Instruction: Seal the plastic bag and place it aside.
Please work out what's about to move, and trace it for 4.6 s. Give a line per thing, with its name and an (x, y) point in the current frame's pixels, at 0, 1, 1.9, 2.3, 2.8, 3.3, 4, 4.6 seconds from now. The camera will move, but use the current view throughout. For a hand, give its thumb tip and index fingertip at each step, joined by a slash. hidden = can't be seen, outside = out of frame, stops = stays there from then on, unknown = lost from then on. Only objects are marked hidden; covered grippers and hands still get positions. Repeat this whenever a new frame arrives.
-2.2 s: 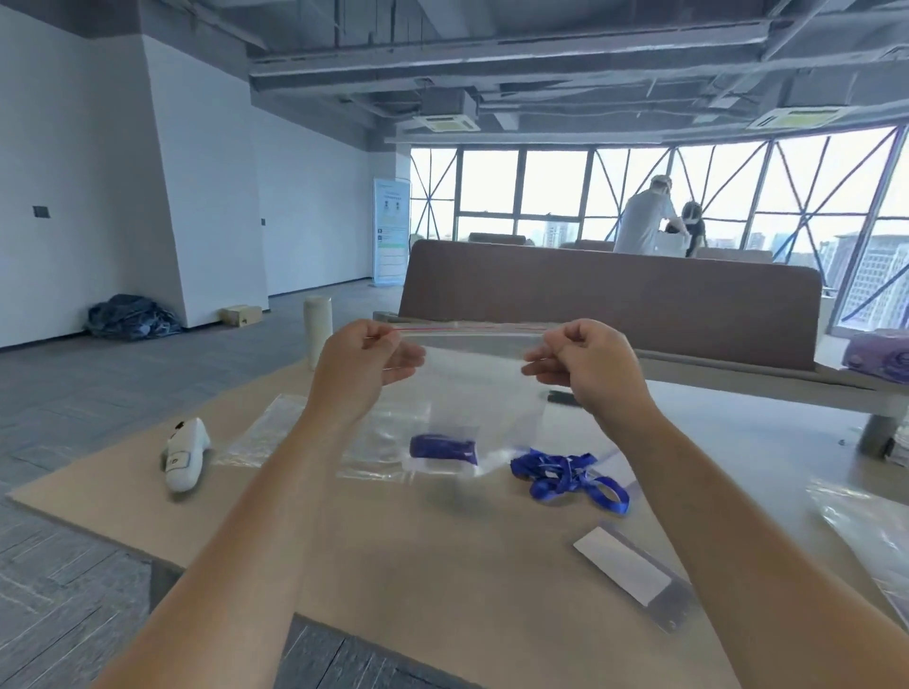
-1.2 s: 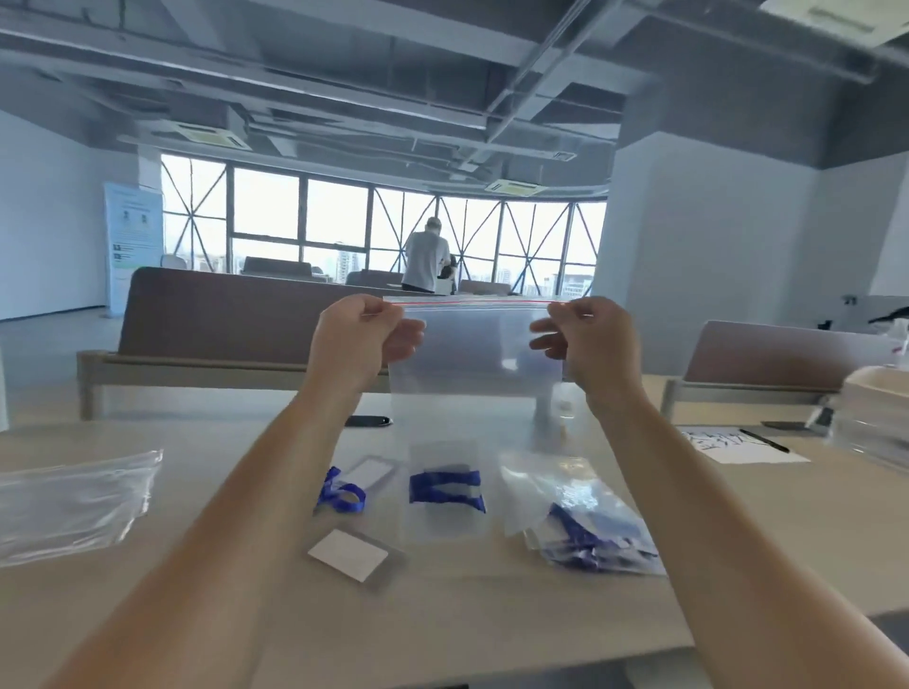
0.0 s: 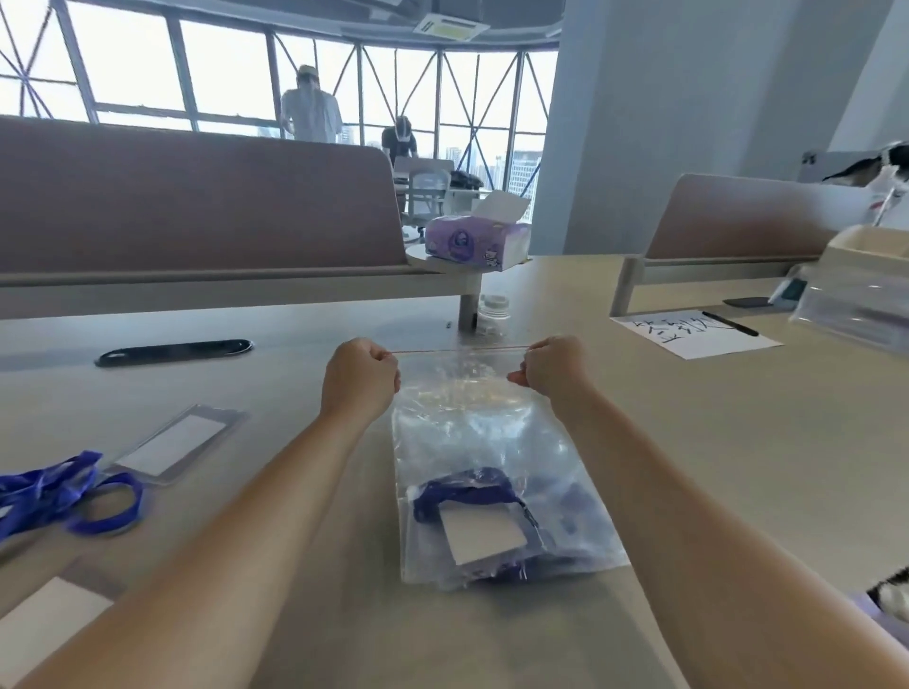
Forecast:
clear zip bag with lanyard and card holder: (480, 469) (80, 505) stops
clear card holder with white card: (176, 443) hidden (178, 438) (191, 435) outside outside outside outside
blue lanyard: (40, 494) (40, 494) (40, 494) (40, 494) (40, 494) (40, 494) outside (12, 456)
left hand: (385, 362)/(398, 376) (176, 405)/(192, 419) outside/(8, 451) outside/(8, 450) outside outside outside outside
right hand: (522, 340)/(510, 357) (240, 389)/(255, 379) (138, 467)/(212, 431) (185, 426)/(231, 405) (25, 340)/(30, 332) (22, 429)/(49, 436) (10, 439)/(7, 446) (2, 385)/(1, 390)

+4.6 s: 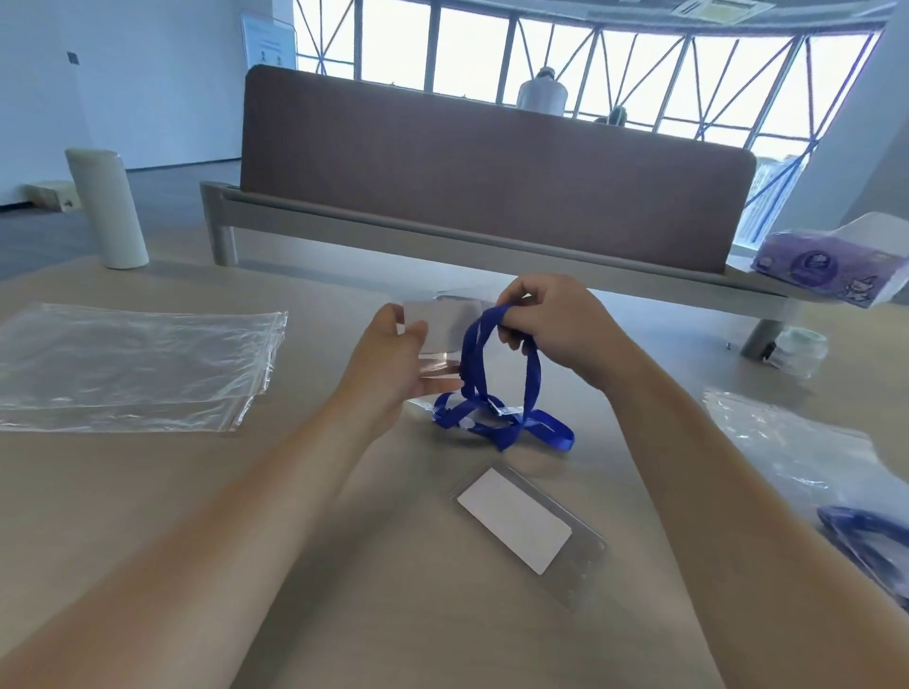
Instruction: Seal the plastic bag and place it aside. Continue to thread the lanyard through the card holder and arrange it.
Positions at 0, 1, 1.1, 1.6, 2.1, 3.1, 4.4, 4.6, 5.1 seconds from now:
clear card holder with white card: (445, 327) (431, 266) (433, 269) (446, 278) (435, 282) (485, 240) (445, 309) (447, 330) (475, 365)
blue lanyard: (497, 369) (463, 365) (457, 365) (452, 374) (463, 369) (521, 262) (479, 371) (457, 383) (458, 402)
left hand: (424, 328)/(427, 315) (389, 273)/(396, 266) (394, 275)/(403, 272) (408, 284)/(413, 277) (403, 282)/(405, 272) (463, 253)/(467, 241) (404, 293)/(412, 307) (419, 318)/(440, 321) (446, 321)/(457, 329)
right hand: (501, 315)/(498, 318) (493, 328)/(479, 352) (479, 361)/(461, 352) (465, 377)/(451, 364) (486, 354)/(493, 351) (546, 105)/(535, 133) (501, 323)/(520, 331) (489, 324)/(482, 338) (454, 315)/(459, 314)

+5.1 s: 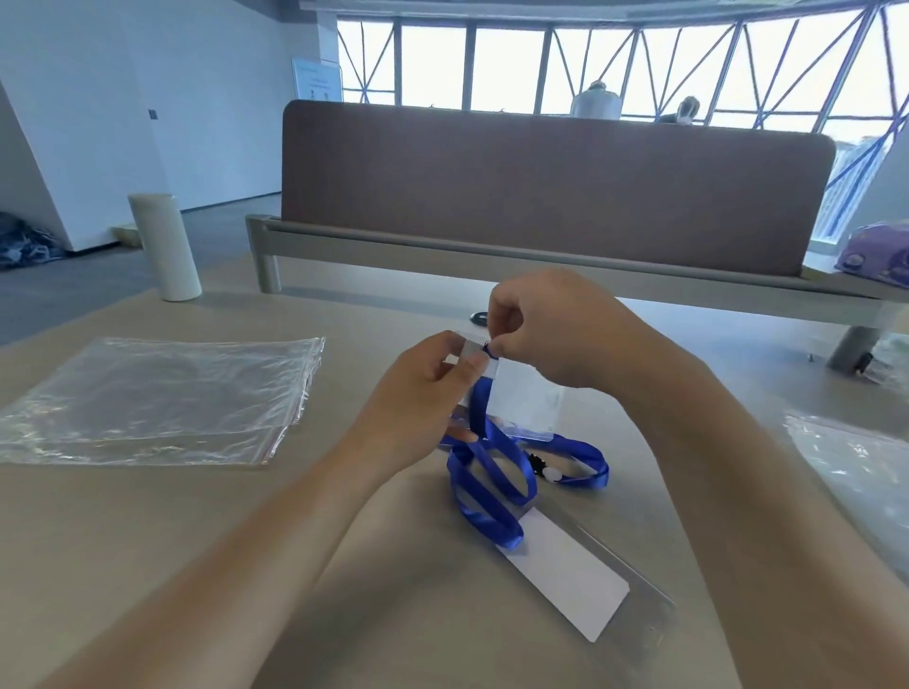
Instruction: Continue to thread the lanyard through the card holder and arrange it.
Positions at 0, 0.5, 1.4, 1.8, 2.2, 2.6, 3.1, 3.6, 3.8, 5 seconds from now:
clear card holder with white card: (511, 393) (445, 347) (467, 338) (469, 386) (414, 332) (443, 318) (486, 451) (459, 383) (448, 376) (404, 385)
blue lanyard: (490, 440) (455, 411) (476, 396) (515, 362) (418, 346) (443, 366) (476, 426) (442, 375) (433, 374) (404, 386)
left hand: (478, 347)/(490, 355) (409, 315)/(422, 317) (423, 313)/(435, 312) (439, 342)/(446, 353) (378, 321)/(386, 316) (407, 304)/(423, 295) (473, 386)/(482, 395) (430, 336)/(434, 350) (422, 337)/(427, 346) (358, 342)/(383, 344)
right hand: (486, 339)/(492, 338) (452, 322)/(492, 358) (502, 350)/(482, 351) (489, 295)/(481, 302) (437, 349)/(426, 368) (471, 393)/(465, 414) (508, 343)/(498, 357) (464, 321)/(454, 327) (450, 339)/(434, 353) (391, 361)/(420, 335)

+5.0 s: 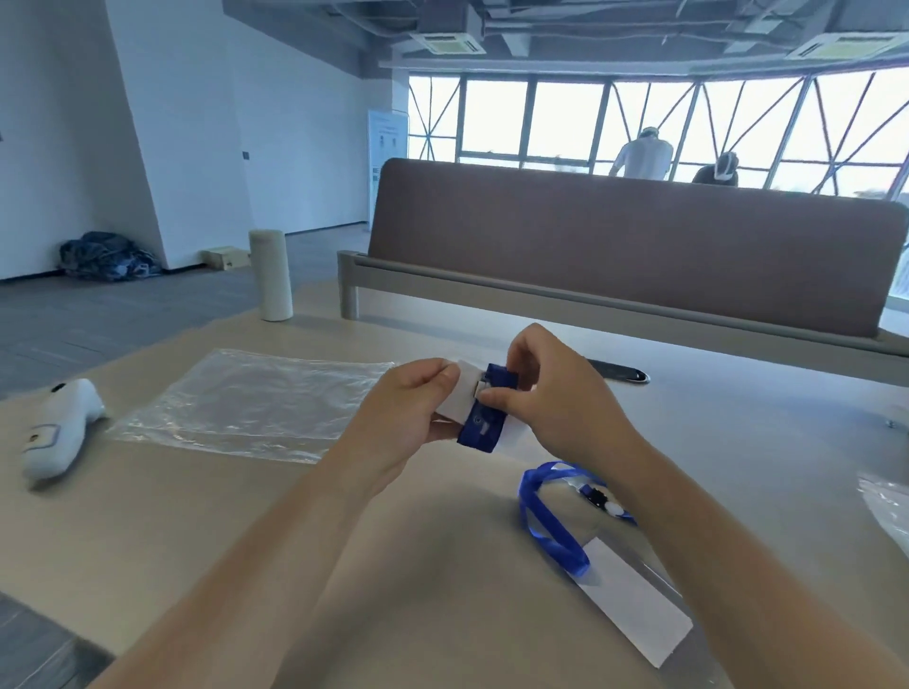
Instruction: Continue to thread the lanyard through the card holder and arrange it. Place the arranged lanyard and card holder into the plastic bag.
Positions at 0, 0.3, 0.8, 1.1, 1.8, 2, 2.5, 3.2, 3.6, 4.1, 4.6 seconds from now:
clear card holder with white card: (487, 409) (414, 413) (420, 405) (435, 415) (462, 403) (473, 408) (546, 398) (544, 405) (522, 413) (523, 409) (491, 421)
blue lanyard: (487, 411) (411, 413) (422, 403) (431, 412) (457, 403) (466, 407) (538, 398) (537, 404) (517, 415) (514, 410) (485, 420)
clear zip bag: (259, 402) (259, 402) (259, 402) (276, 418) (305, 425) (320, 429) (368, 428) (390, 420) (383, 418) (402, 410) (388, 417)
left hand: (451, 369)/(470, 372) (375, 370)/(398, 385) (352, 398)/(347, 434) (370, 435)/(354, 435) (355, 425)/(389, 406) (383, 423)/(398, 432) (452, 424)/(455, 430) (483, 407)/(458, 426) (463, 379)/(469, 398) (478, 384)/(489, 404) (466, 374)/(481, 388)
right hand: (478, 387)/(504, 367) (401, 392)/(413, 376) (412, 384)/(424, 375) (420, 393)/(428, 380) (446, 381)/(458, 367) (454, 386)/(464, 368) (522, 378)/(534, 363) (523, 385)/(531, 366) (502, 392)/(513, 376) (505, 379)/(524, 376) (475, 385)/(496, 371)

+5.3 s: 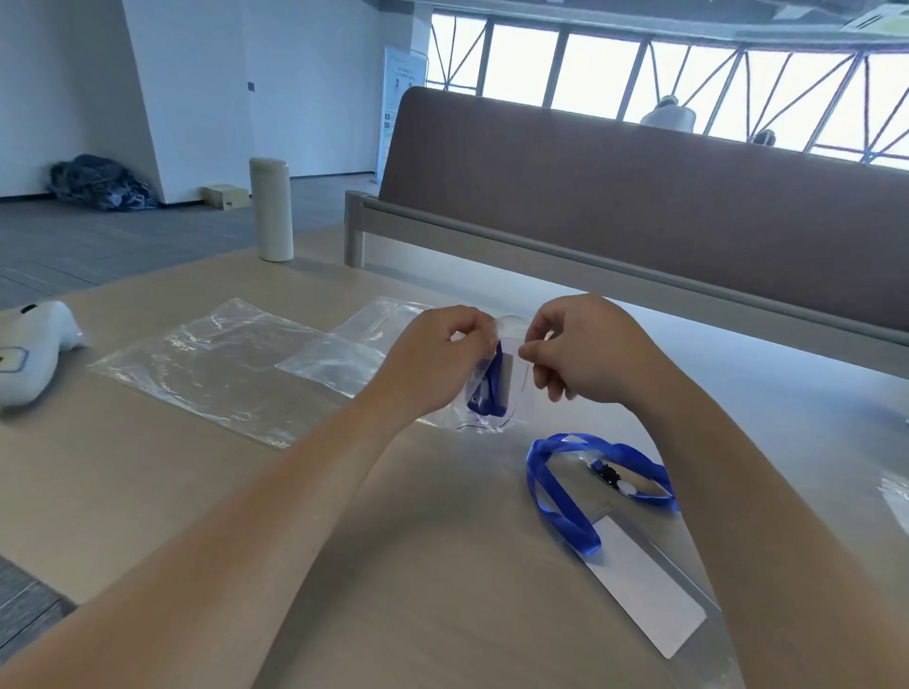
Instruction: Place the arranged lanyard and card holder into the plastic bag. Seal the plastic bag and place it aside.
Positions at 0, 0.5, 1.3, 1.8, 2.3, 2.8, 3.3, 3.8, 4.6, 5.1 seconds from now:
clear card holder with white card: (490, 381) (484, 368) (436, 406) (435, 396) (438, 419) (441, 427) (443, 435) (441, 426) (450, 438) (463, 458)
blue lanyard: (489, 384) (492, 368) (434, 406) (435, 396) (438, 423) (441, 435) (443, 441) (445, 438) (449, 447) (463, 463)
clear zip bag: (412, 364) (415, 365) (428, 382) (431, 377) (433, 400) (433, 411) (434, 420) (429, 405) (460, 419) (446, 431)
left hand: (483, 322)/(502, 342) (474, 307)/(487, 337) (351, 358)/(364, 367) (383, 342)/(356, 340) (372, 328)/(378, 359) (383, 355)/(387, 362) (380, 356)/(385, 373) (362, 345)/(359, 356) (422, 362)/(415, 374) (362, 369)/(353, 377)
right hand: (523, 339)/(526, 352) (535, 314)/(550, 323) (520, 371)/(518, 381) (547, 340)/(545, 348) (454, 372)/(460, 352) (426, 359)/(421, 360) (406, 355)/(401, 359) (479, 368)/(478, 379) (554, 388)/(553, 398) (588, 386)/(592, 404)

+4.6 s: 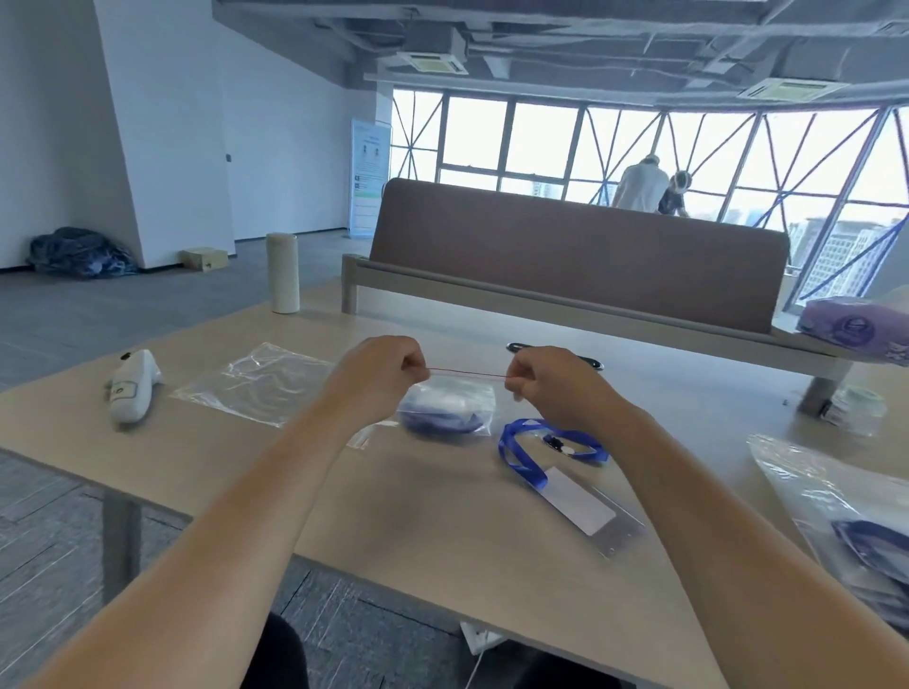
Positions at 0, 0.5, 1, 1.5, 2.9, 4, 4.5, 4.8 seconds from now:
clear card holder with white card: (443, 415) (454, 427) (464, 409) (507, 339) outside outside outside outside
blue lanyard: (443, 420) (454, 430) (466, 407) (507, 324) outside outside outside outside
clear zip bag: (449, 402) (441, 410) (453, 367) (503, 278) outside (900, 554) outside outside
left hand: (422, 367)/(418, 375) (386, 371)/(380, 377) (383, 322)/(392, 324) (429, 192)/(437, 191) outside (799, 441)/(758, 413) (783, 404)/(772, 397) (629, 393)/(634, 401)
right hand: (507, 377)/(507, 384) (525, 371)/(529, 382) (544, 322)/(536, 327) (599, 203)/(591, 207) outside (906, 464)/outside (826, 410)/(826, 406) (663, 415)/(665, 416)

